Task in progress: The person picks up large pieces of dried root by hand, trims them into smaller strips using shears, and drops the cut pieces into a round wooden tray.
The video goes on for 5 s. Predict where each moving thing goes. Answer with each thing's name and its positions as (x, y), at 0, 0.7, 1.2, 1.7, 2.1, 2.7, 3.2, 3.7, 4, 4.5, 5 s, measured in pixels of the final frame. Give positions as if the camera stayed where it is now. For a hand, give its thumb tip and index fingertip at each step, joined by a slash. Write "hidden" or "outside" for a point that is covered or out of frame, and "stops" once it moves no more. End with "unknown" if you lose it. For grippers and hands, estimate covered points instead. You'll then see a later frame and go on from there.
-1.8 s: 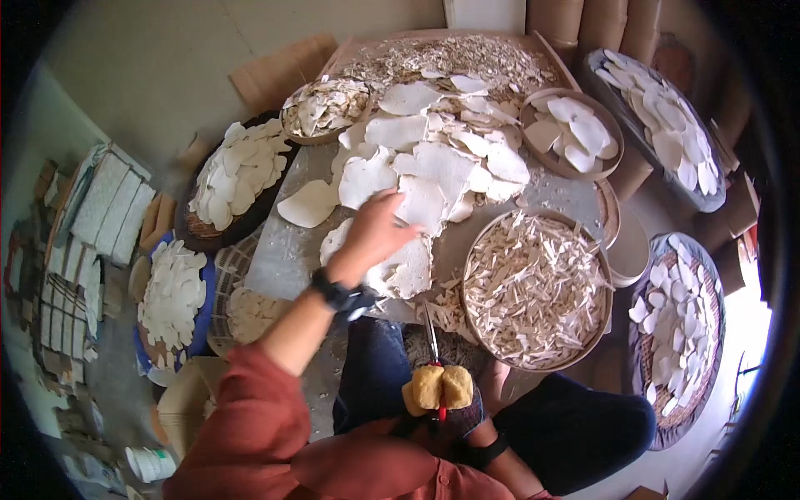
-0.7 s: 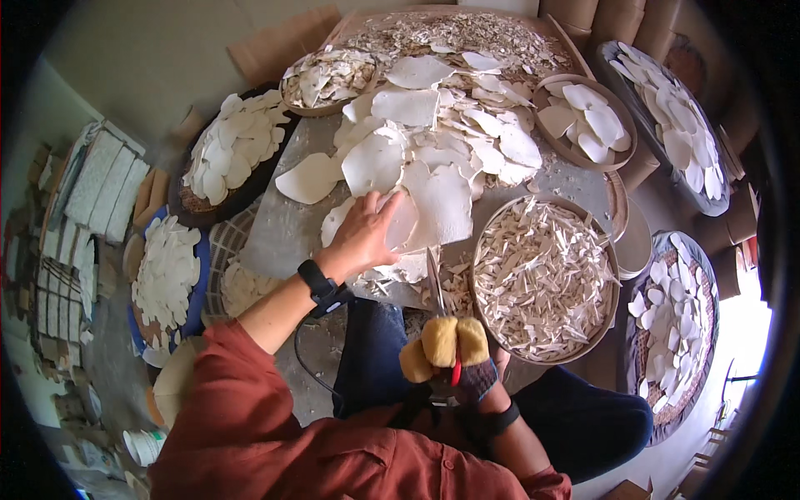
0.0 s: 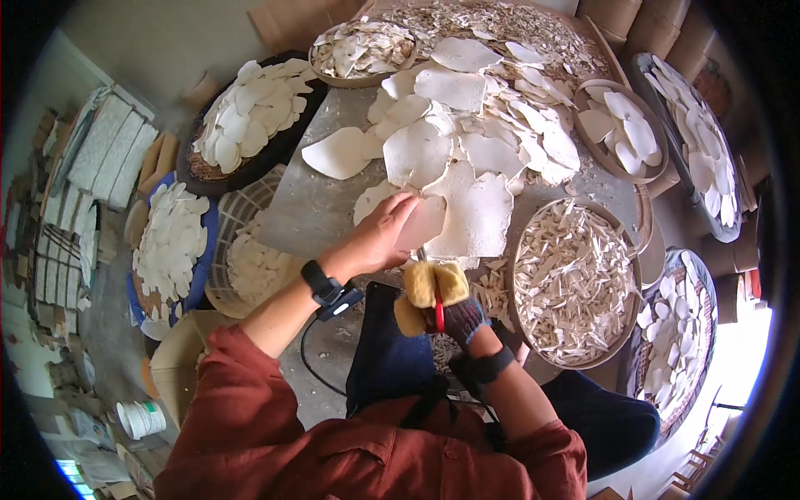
red shears with yellow padded handles: (430, 282) (509, 361) (515, 374) (507, 379) (492, 374) (490, 347) (476, 355) (469, 355) (466, 355) (482, 357) (481, 364)
small squarish white root slice: (420, 221) (520, 297) (534, 306) (519, 285) (491, 279) (479, 306) (462, 288) (463, 299) (462, 297) (470, 292) (470, 301)
left hand: (412, 246)/(417, 198) (510, 317)/(498, 266) (533, 319)/(530, 272) (507, 283)/(526, 280) (479, 271)/(500, 272) (462, 320)/(460, 288) (461, 290)/(444, 257) (463, 300)/(454, 269) (465, 297)/(454, 264) (467, 294)/(460, 261) (470, 297)/(471, 267)
right hand: (415, 297)/(419, 279) (533, 360)/(504, 341) (498, 386)/(501, 369) (506, 387)/(494, 371) (473, 393)/(467, 373) (470, 364)/(476, 343) (466, 361)/(459, 346) (461, 363)/(452, 351) (454, 364)/(446, 352) (478, 365)/(465, 352) (471, 381)/(467, 359)

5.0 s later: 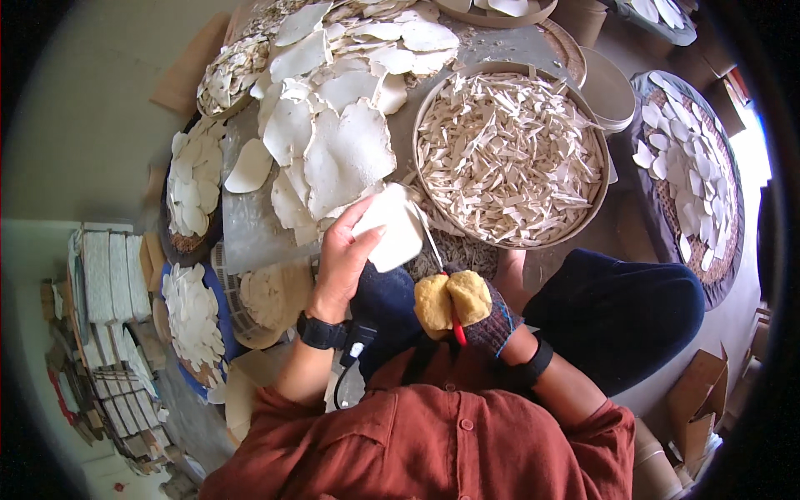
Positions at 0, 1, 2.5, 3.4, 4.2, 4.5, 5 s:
red shears with yellow padded handles: (445, 285) (449, 286) (442, 276) (384, 252) (368, 256) (376, 245) (390, 260)
small squarish white root slice: (391, 229) (382, 257) hidden hidden hidden hidden hidden
medium rounded white root slice: (288, 129) (288, 129) (292, 131) (295, 173) (291, 177) (295, 182) (277, 191)
large jagged white root slice: (348, 155) (348, 155) (348, 155) (331, 121) (314, 139) stops
left hand: (384, 225)/(377, 197) (378, 248)/(385, 221) (282, 131)/(281, 127) (282, 191)/(282, 178) (279, 192)/(279, 181) (285, 197)/(285, 184) (268, 209)/(267, 196)
right hand: (440, 307)/(430, 286) (444, 307)/(436, 283) (435, 290)/(430, 276) (377, 271)/(381, 275) (396, 256)/(374, 252) (367, 264)/(372, 261) (403, 284)/(387, 260)

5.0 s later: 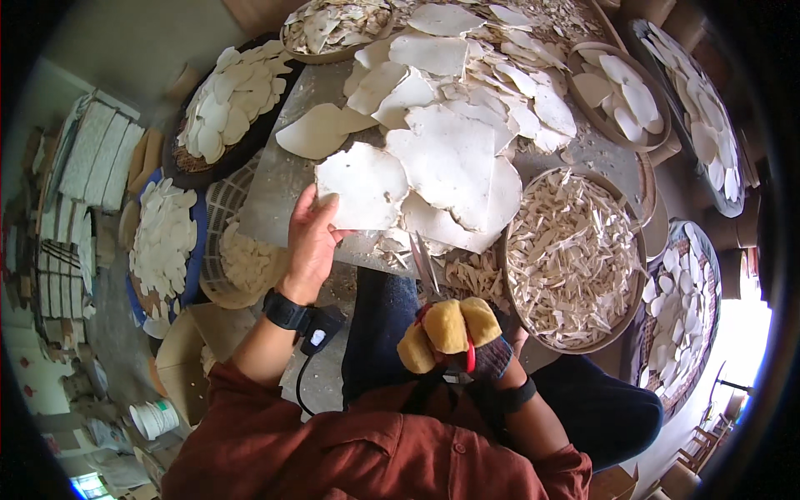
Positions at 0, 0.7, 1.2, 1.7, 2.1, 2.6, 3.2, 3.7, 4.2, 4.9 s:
red shears with yellow padded handles: (440, 310) (448, 295) (447, 285) (455, 280) (453, 281) (442, 288) (453, 285) (473, 335) (501, 352) (522, 358)
medium rounded white root slice: (361, 187) (372, 203) (380, 208) (387, 212) (385, 213) (364, 205) (364, 214) (423, 250) (483, 271) (524, 290)
left hand: (337, 199)/(337, 181) (346, 213)/(345, 194) (357, 219)/(354, 197) (360, 222)/(357, 205) (361, 224)/(360, 209) (334, 214)/(334, 200) (327, 232)/(328, 208) (384, 264)/(396, 265) (446, 260)/(451, 247) (496, 301)/(483, 255)
right hand: (447, 340)/(433, 306) (444, 326)/(431, 313) (442, 307)/(434, 296) (443, 306)/(442, 289) (442, 311)/(441, 288) (433, 315)/(426, 295) (444, 299)/(439, 299) (473, 361)/(466, 332) (498, 361)/(489, 343) (511, 367)/(514, 342)

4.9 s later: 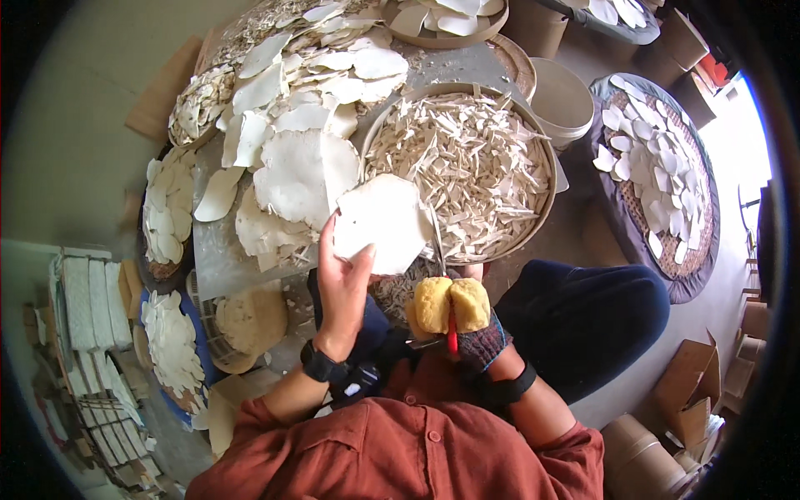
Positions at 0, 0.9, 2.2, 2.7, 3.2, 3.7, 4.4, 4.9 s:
red shears with yellow padded handles: (448, 290) (406, 308) (403, 313) (396, 293) (412, 281) (406, 291) (398, 300) (401, 300)
medium rounded white root slice: (381, 225) (297, 247) (311, 233) (312, 254) (341, 245) (334, 245) (324, 258) (326, 265)
left hand: (371, 249)/(345, 217) (281, 259)/(279, 249) (298, 254)/(287, 234) (295, 270)/(288, 249) (323, 260)/(295, 236) (323, 257)/(294, 223) (315, 269)/(294, 227) (316, 275)/(305, 233)
right hand: (437, 303)/(432, 278) (414, 316)/(395, 305) (398, 320)/(391, 307) (387, 314)/(379, 295) (403, 304)/(395, 284) (396, 325)/(390, 299) (389, 333)/(386, 312) (391, 333)/(384, 311)

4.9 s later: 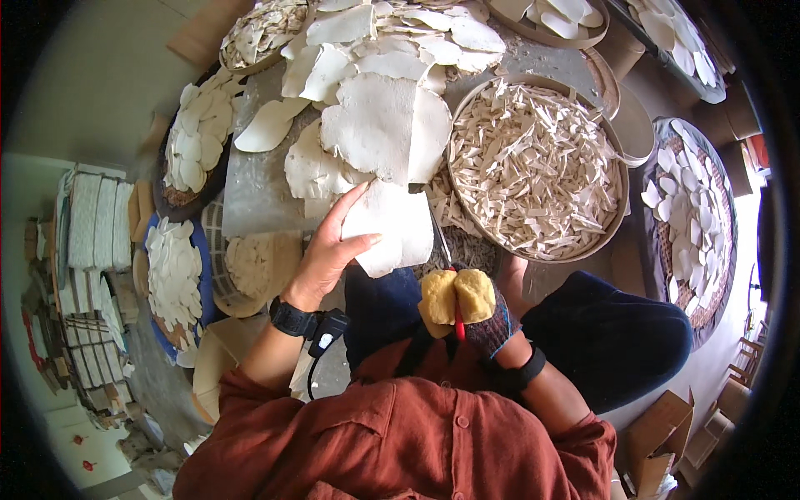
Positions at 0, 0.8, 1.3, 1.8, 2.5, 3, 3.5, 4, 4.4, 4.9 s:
red shears with yellow padded handles: (452, 280) (505, 281) (498, 276) (489, 277) (478, 281) (461, 285) (461, 286) (481, 275) (472, 281) (459, 287)
medium rounded white root slice: (389, 227) (468, 204) (455, 218) (433, 206) (428, 219) (410, 232) (406, 239) (400, 211) (401, 226) (391, 230)
left hand: (378, 236)/(371, 188) (458, 213)/(436, 164) (446, 230)/(433, 174) (424, 222)/(415, 163) (411, 215)/(401, 173) (398, 225)/(397, 183) (391, 231)/(396, 187) (366, 220)/(379, 216) (381, 217)/(389, 189) (381, 218)/(387, 181)
right hand: (435, 312)/(433, 287) (514, 287)/(501, 269) (492, 290)/(484, 270) (520, 276)/(489, 271) (472, 301)/(462, 279) (448, 314)/(447, 293) (449, 306)/(443, 291) (477, 286)/(459, 274) (474, 297)/(452, 282) (448, 308)/(439, 290)

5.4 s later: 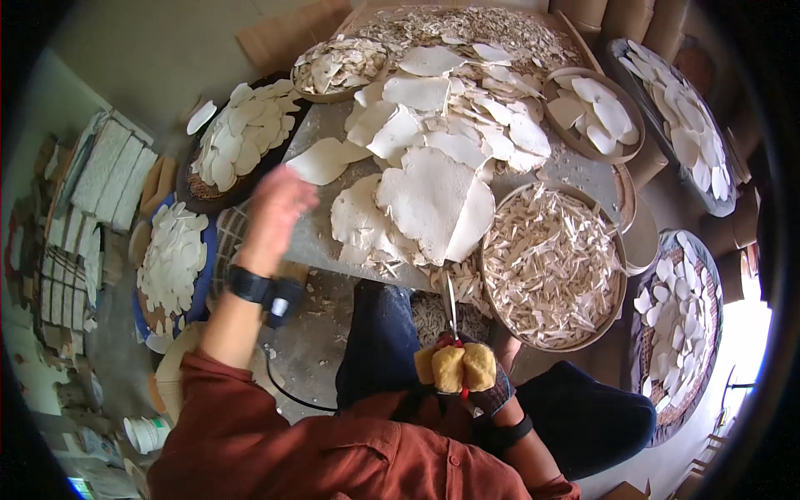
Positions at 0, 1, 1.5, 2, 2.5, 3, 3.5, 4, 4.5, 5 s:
red shears with yellow padded handles: (456, 350) (470, 351) (462, 357) (456, 358) (492, 331) (475, 339) (472, 346) (474, 342) (469, 338) (462, 345)
large jagged white root slice: (425, 197) (405, 175) (401, 177) (399, 194) (454, 262) (439, 258) (441, 266) (440, 278) (433, 285) (430, 291)
left hand: (293, 183)/(294, 172) (376, 184)/(370, 167) (358, 179)/(355, 161) (381, 199)/(373, 179) (422, 270)/(406, 230) (421, 256)/(399, 208) (427, 259)/(417, 213) (424, 268)/(419, 222) (417, 279)/(417, 233) (412, 283)/(414, 240)
right hand: (454, 359)/(445, 344) (463, 359)/(458, 352) (460, 365)/(453, 355) (447, 375)/(450, 351) (512, 336)/(491, 318) (459, 353)/(455, 332) (455, 361)/(448, 340) (449, 360)/(449, 336) (453, 358)/(448, 337) (448, 353)/(443, 338)

